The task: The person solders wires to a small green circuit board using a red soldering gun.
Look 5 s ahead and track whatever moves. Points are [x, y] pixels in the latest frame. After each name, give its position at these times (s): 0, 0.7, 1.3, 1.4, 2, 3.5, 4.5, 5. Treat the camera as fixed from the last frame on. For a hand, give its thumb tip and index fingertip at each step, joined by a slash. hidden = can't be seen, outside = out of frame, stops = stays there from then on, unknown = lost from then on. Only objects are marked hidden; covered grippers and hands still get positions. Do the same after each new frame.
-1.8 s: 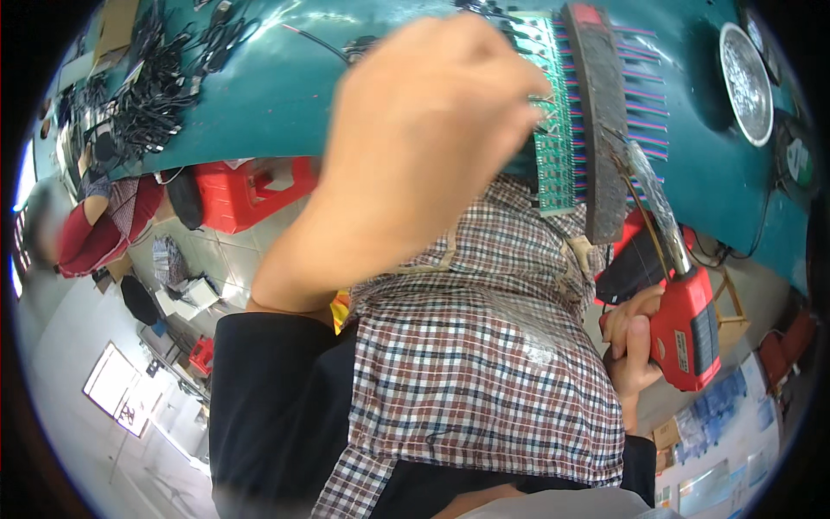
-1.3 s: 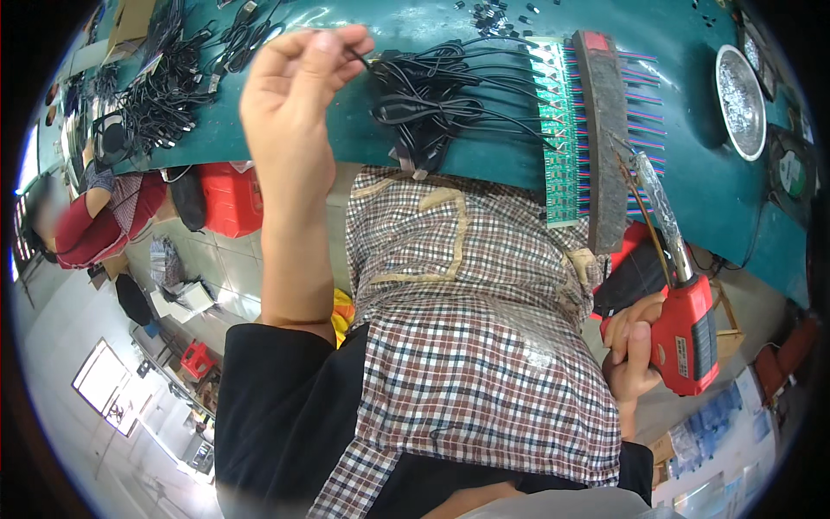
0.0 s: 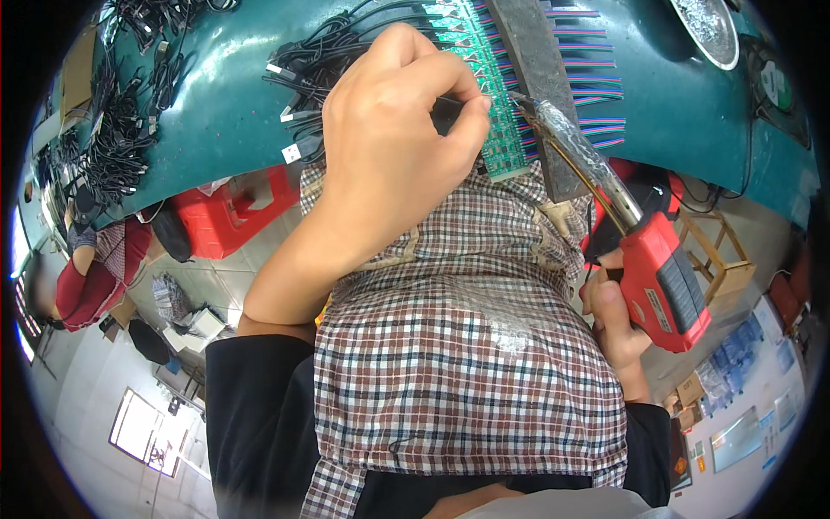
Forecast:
red soldering gun: [655, 266] [646, 258] [654, 262] [656, 265] [650, 269] [687, 262] [677, 168] [683, 183]
black USB cable: [311, 123] [315, 127] [313, 124] [313, 124] [299, 120] [343, 107] stops
black USB cable: hidden hidden hidden hidden hidden hidden [423, 159] [350, 141]
left hand: [471, 97]/[462, 94] [475, 98]/[466, 96] [472, 97]/[464, 95] [472, 97]/[464, 95] [493, 79]/[480, 71] outside [487, 165]/[486, 151] [510, 201]/[516, 195]
right hand: [596, 284]/[602, 275] [590, 275]/[597, 276] [594, 278]/[602, 275] [595, 279]/[603, 276] [593, 288]/[599, 271] [639, 270]/[639, 251] [570, 199]/[614, 135] [551, 217]/[609, 151]

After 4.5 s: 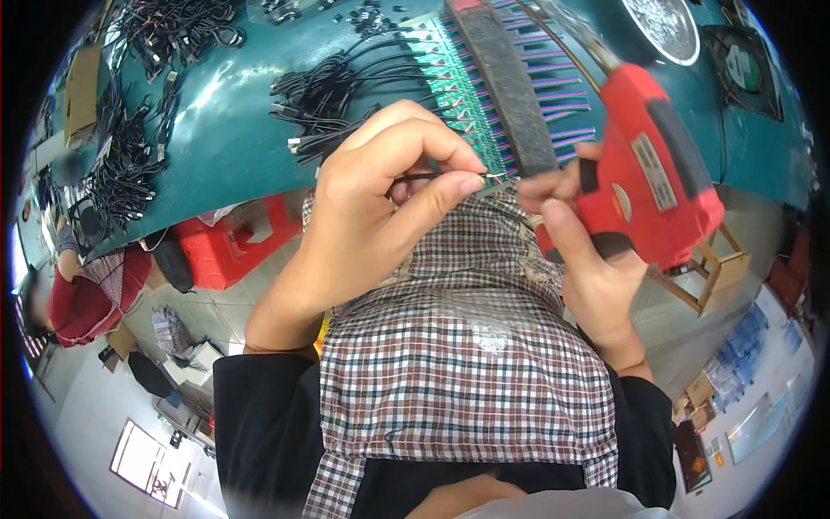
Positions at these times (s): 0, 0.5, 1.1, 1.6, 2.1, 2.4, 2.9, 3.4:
red soldering gun: [642, 162] [652, 176] [639, 265] [627, 258] [633, 263] [629, 262] [643, 273] [635, 271]
black USB cable: [412, 178] [343, 165] [327, 139] stops
left hand: [469, 180]/[467, 167] [493, 211]/[498, 205] [462, 146]/[450, 147] stops
right hand: [546, 204]/[582, 142] [533, 224]/[579, 157] [585, 294]/[592, 264] [579, 282]/[582, 284] [580, 290]/[586, 286] [581, 291]/[586, 288] [585, 299]/[591, 284] [582, 301]/[585, 296]

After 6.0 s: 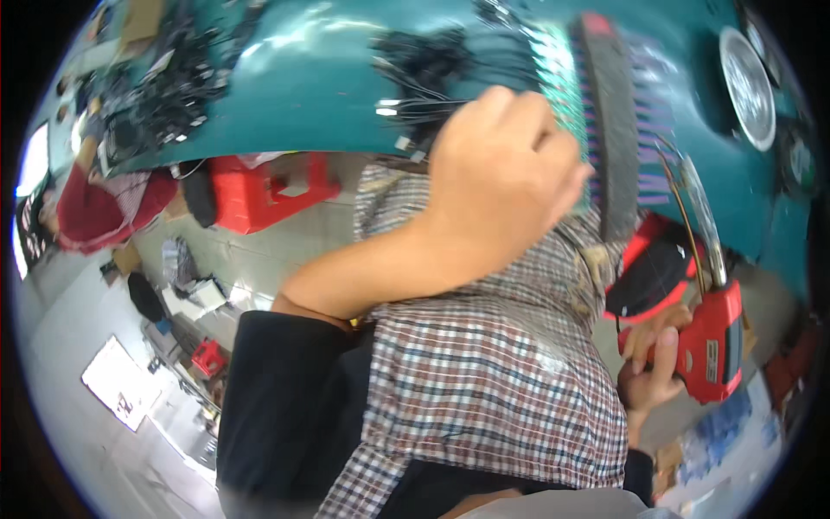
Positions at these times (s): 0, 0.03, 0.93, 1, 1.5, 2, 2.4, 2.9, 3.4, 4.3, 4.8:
red soldering gun: [711, 331] [710, 327] [712, 315] [711, 315] [714, 316] [716, 322] [694, 255] [692, 251] [749, 262] [672, 312] [714, 314]
black USB cable: [425, 119] [422, 117] [455, 120] [455, 120] [455, 120] [455, 120] hidden hidden hidden hidden hidden
black USB cable: hidden hidden [343, 32] [343, 32] [348, 39] [420, 99] [519, 206] [537, 212] [510, 182] [432, 99] [543, 150]
left hand: [552, 155]/[548, 147] [556, 149]/[550, 137] [323, 48]/[314, 35] [324, 43]/[317, 31] [300, 12]/[285, 26] outside [570, 201]/[559, 195] [576, 221]/[569, 211] [567, 191]/[561, 189] [569, 143]/[551, 138] [577, 159]/[565, 153]
right hand: [665, 330]/[660, 322] [668, 329]/[662, 323] [668, 309]/[665, 311] [667, 309]/[664, 311] [668, 310]/[663, 313] [665, 311]/[666, 305] [590, 246]/[642, 224] [593, 235]/[639, 215] [652, 240]/[703, 223] [621, 322]/[633, 307] [624, 302]/[662, 277]

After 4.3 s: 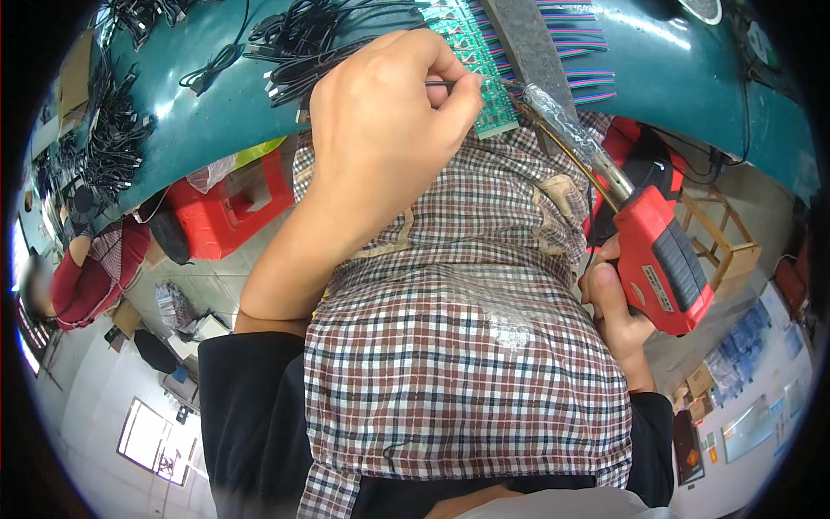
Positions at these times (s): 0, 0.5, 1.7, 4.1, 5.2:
red soldering gun: [652, 244] [703, 238] [688, 143] [652, 252] [646, 249]
black USB cable: [306, 80] [438, 93] [438, 154] [312, 83] [311, 83]
left hand: [471, 77]/[447, 78] [480, 92]/[465, 89] [493, 150]/[478, 145] [465, 84]/[452, 87] [469, 95]/[455, 91]
right hand: [594, 266]/[606, 246] [589, 242]/[628, 206] [525, 142]/[593, 97] [592, 271]/[600, 265] [588, 277]/[595, 262]

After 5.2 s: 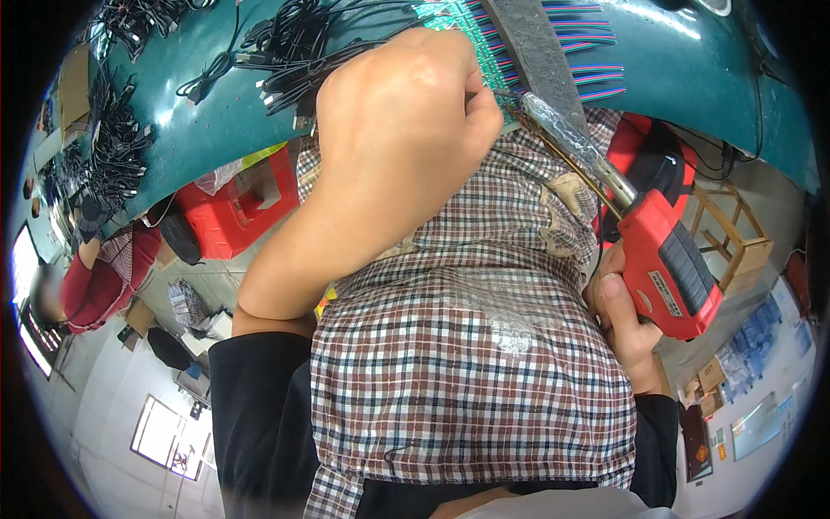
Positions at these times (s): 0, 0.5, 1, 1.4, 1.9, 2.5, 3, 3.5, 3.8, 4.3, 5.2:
red soldering gun: [659, 249] [664, 253] [677, 258] [691, 255] [707, 248] [677, 133] [683, 126] [674, 131] [687, 145] [672, 143] [687, 155]
black USB cable: [207, 75] [207, 75] [207, 75] [191, 81] [167, 90] [443, 169] [425, 162] [457, 155] [466, 153] [458, 168] [442, 176]
left hand: [471, 90]/[456, 86] [474, 88]/[458, 88] [471, 88]/[458, 88] [263, 3]/[260, 9] [213, 22]/[203, 24] [487, 153]/[483, 145] [474, 153]/[468, 144] [503, 162]/[494, 155] [515, 156]/[509, 153] [497, 163]/[490, 156] [494, 171]/[486, 166]
right hand: [599, 277]/[606, 261] [603, 277]/[609, 267] [618, 277]/[616, 274] [630, 272]/[630, 261] [632, 255]/[637, 242] [523, 171]/[573, 104] [542, 161]/[582, 101] [520, 166]/[565, 104] [535, 159]/[594, 98] [528, 169]/[583, 105] [523, 186]/[588, 115]

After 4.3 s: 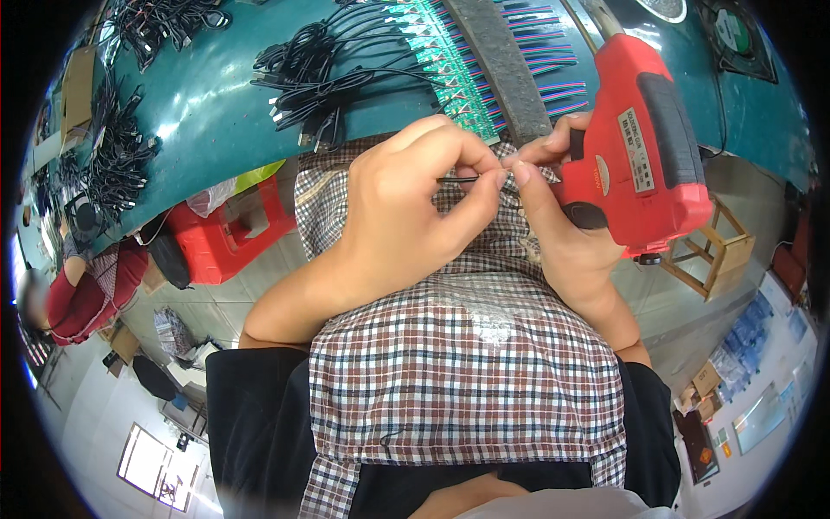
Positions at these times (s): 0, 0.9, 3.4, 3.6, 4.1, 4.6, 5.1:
red soldering gun: [641, 143] [655, 151] [636, 259] [639, 261] [643, 261] [634, 259] [631, 256]
black USB cable: [454, 179] [440, 186] [317, 113] stops
left hand: [488, 174]/[482, 167] [486, 180]/[479, 176] [451, 120]/[442, 127] [451, 121]/[442, 128] [462, 127]/[447, 130] [457, 131]/[446, 132] [457, 132]/[446, 130]
right hand: [515, 179]/[561, 117] [512, 195]/[566, 126] [579, 284]/[585, 276] [581, 283]/[588, 280] [583, 286]/[593, 291] [582, 295]/[587, 258] [572, 298]/[578, 266]

